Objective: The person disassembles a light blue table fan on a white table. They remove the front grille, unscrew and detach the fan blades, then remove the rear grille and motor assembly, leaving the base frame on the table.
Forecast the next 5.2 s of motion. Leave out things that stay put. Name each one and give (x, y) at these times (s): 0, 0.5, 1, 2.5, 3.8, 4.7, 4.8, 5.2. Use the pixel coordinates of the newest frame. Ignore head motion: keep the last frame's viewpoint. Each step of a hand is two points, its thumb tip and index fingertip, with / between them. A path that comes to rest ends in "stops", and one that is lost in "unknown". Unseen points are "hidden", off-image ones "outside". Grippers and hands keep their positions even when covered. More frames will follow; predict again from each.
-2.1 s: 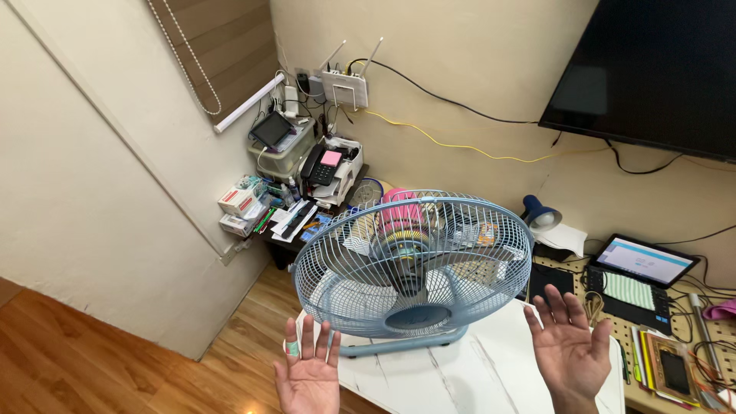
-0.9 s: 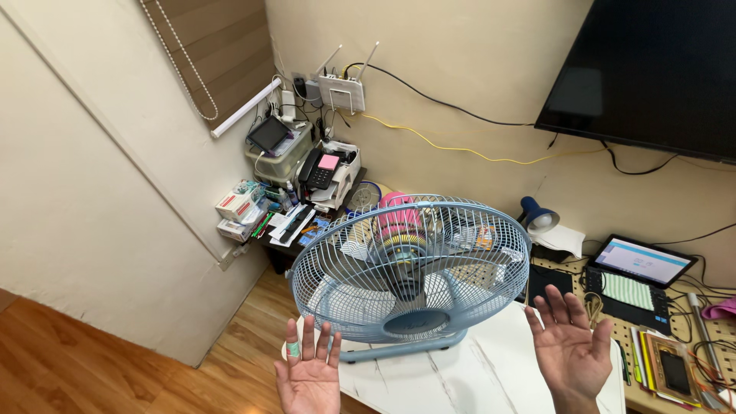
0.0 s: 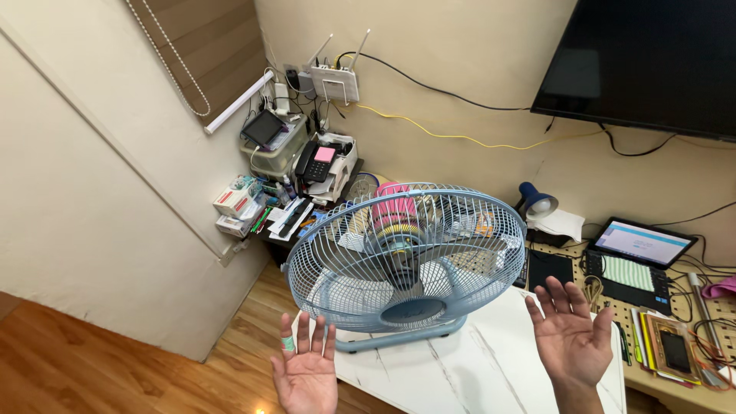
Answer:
left hand: (270, 357)/(287, 317) (274, 333)/(273, 303) (273, 287)/(264, 265) (288, 281)/(268, 259) (282, 231)/(269, 211) (328, 327)/(325, 318) (334, 325)/(332, 315) (334, 308)/(342, 302)
right hand: (614, 309)/(568, 288) (595, 261)/(564, 245) (533, 205)/(513, 212) (562, 194)/(544, 220) (507, 264)/(497, 263) (466, 282)/(453, 288) (464, 281)/(453, 287) (458, 282)/(449, 283)

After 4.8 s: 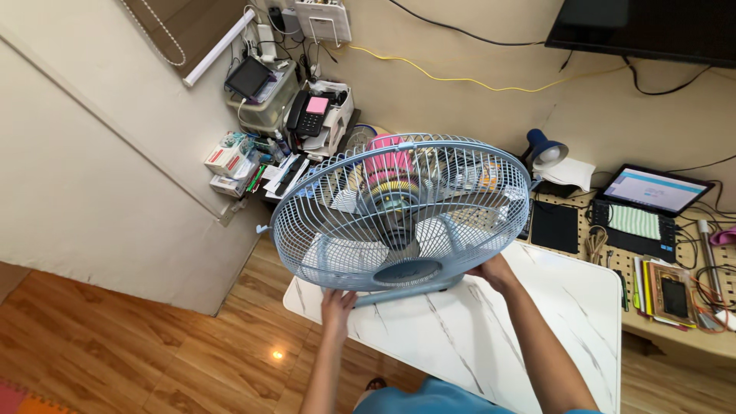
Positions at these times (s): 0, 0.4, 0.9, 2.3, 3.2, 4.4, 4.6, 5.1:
light blue front fan grille: (405, 232) (405, 232) (405, 232) (414, 233) (453, 261) (589, 349) (583, 342) (560, 340)
left hand: (340, 287)/(337, 277) (338, 270)/(347, 264) (327, 261)/(333, 254) (310, 279)/(293, 266) (333, 309)/(323, 291) (469, 306)/(467, 271) (476, 319)/(470, 279) (464, 326)/(456, 289)
right hand: (473, 240)/(461, 246) (466, 241)/(456, 243) (463, 242)/(454, 245) (514, 255)/(508, 247) (563, 289)/(554, 280) outside/(689, 346) outside/(685, 357) (690, 374)/(660, 353)

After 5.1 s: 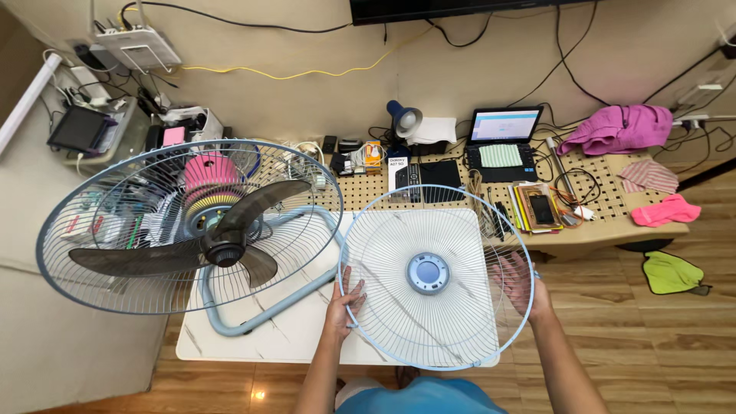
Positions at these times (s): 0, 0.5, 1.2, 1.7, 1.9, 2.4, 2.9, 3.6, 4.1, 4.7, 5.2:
black blade lock cap: (224, 254) (224, 254) (224, 254) (224, 254) (227, 241) (237, 242) (206, 244) (206, 242) (217, 243) (222, 243) (215, 245)
left hand: (356, 299)/(343, 268) (345, 294)/(335, 270) (252, 302)/(253, 279) (161, 258)/(167, 221) (157, 255)/(169, 219) (164, 256)/(173, 224) (159, 258)/(169, 222) (200, 295)/(195, 266) (170, 274)/(178, 261) stops
right hand: (531, 258)/(511, 251) (522, 253)/(506, 248) (373, 247)/(375, 235) (213, 258)/(232, 237) (220, 250)/(240, 236) (225, 248)/(253, 241) (213, 259)/(214, 246) (210, 260)/(210, 244) (216, 256)/(230, 246) (221, 256)/(232, 247) (219, 258)/(224, 245)

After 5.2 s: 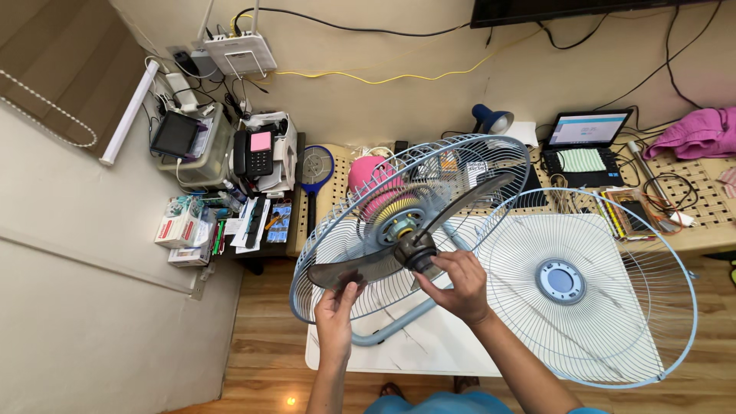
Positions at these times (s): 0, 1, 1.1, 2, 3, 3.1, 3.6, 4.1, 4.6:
left hand: (352, 284)/(354, 272) (401, 284)/(407, 273) (399, 284)/(406, 273) (395, 272)/(423, 264) (400, 267)/(420, 263) stops
right hand: (419, 273)/(436, 260) (416, 281)/(429, 255) (418, 279)/(426, 252) (434, 280)/(440, 248) (422, 285)/(421, 253) (427, 282)/(427, 249) (419, 290)/(420, 255) (428, 285)/(435, 249) (433, 282)/(441, 248)

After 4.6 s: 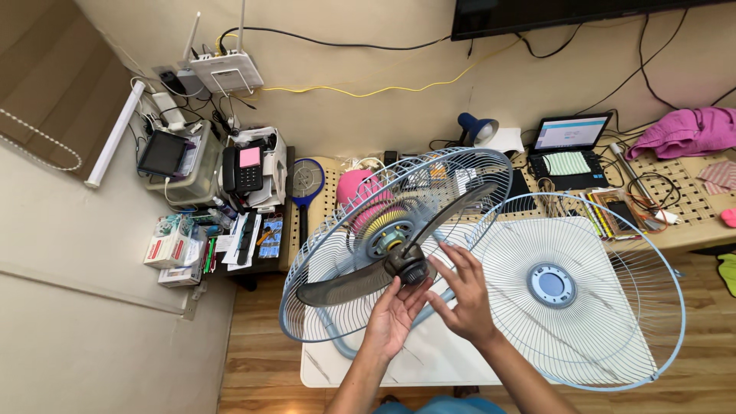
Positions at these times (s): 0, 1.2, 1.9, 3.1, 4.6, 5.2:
right hand: (424, 292)/(430, 257) (423, 291)/(429, 256) (415, 298)/(412, 269) (412, 284)/(430, 276) (410, 290)/(419, 273) (405, 290)/(424, 279)

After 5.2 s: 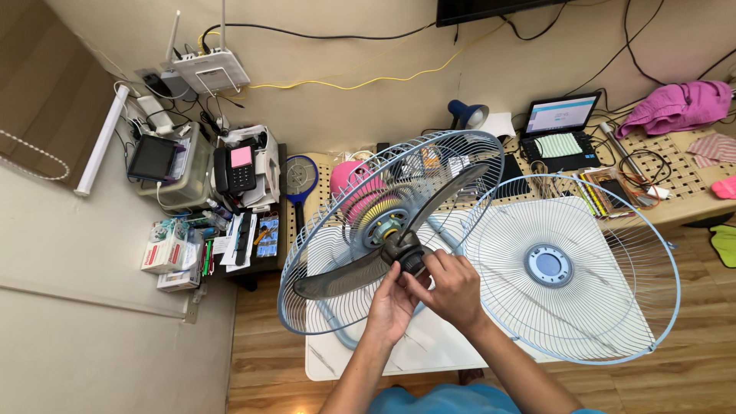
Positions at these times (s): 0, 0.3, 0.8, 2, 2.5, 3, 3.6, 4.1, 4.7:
black blade lock cap: (412, 261) (410, 261) (410, 262) (409, 262) (410, 264) (413, 261) (442, 283) (545, 268) (544, 266)
left hand: (393, 266)/(413, 265) (390, 266)/(412, 261) (390, 268)/(409, 262) (390, 268)/(411, 261) (384, 269)/(408, 262) (395, 271)/(414, 265) (422, 284)/(433, 279) (448, 305)/(457, 298) (430, 300)/(432, 288)
right hand: (408, 275)/(426, 262) (409, 271)/(423, 265) (407, 272)/(423, 274) (416, 281)/(422, 247) (407, 277)/(424, 250) (415, 273)/(432, 250) (451, 298)/(454, 278) (548, 283)/(551, 268) (550, 269)/(552, 259)

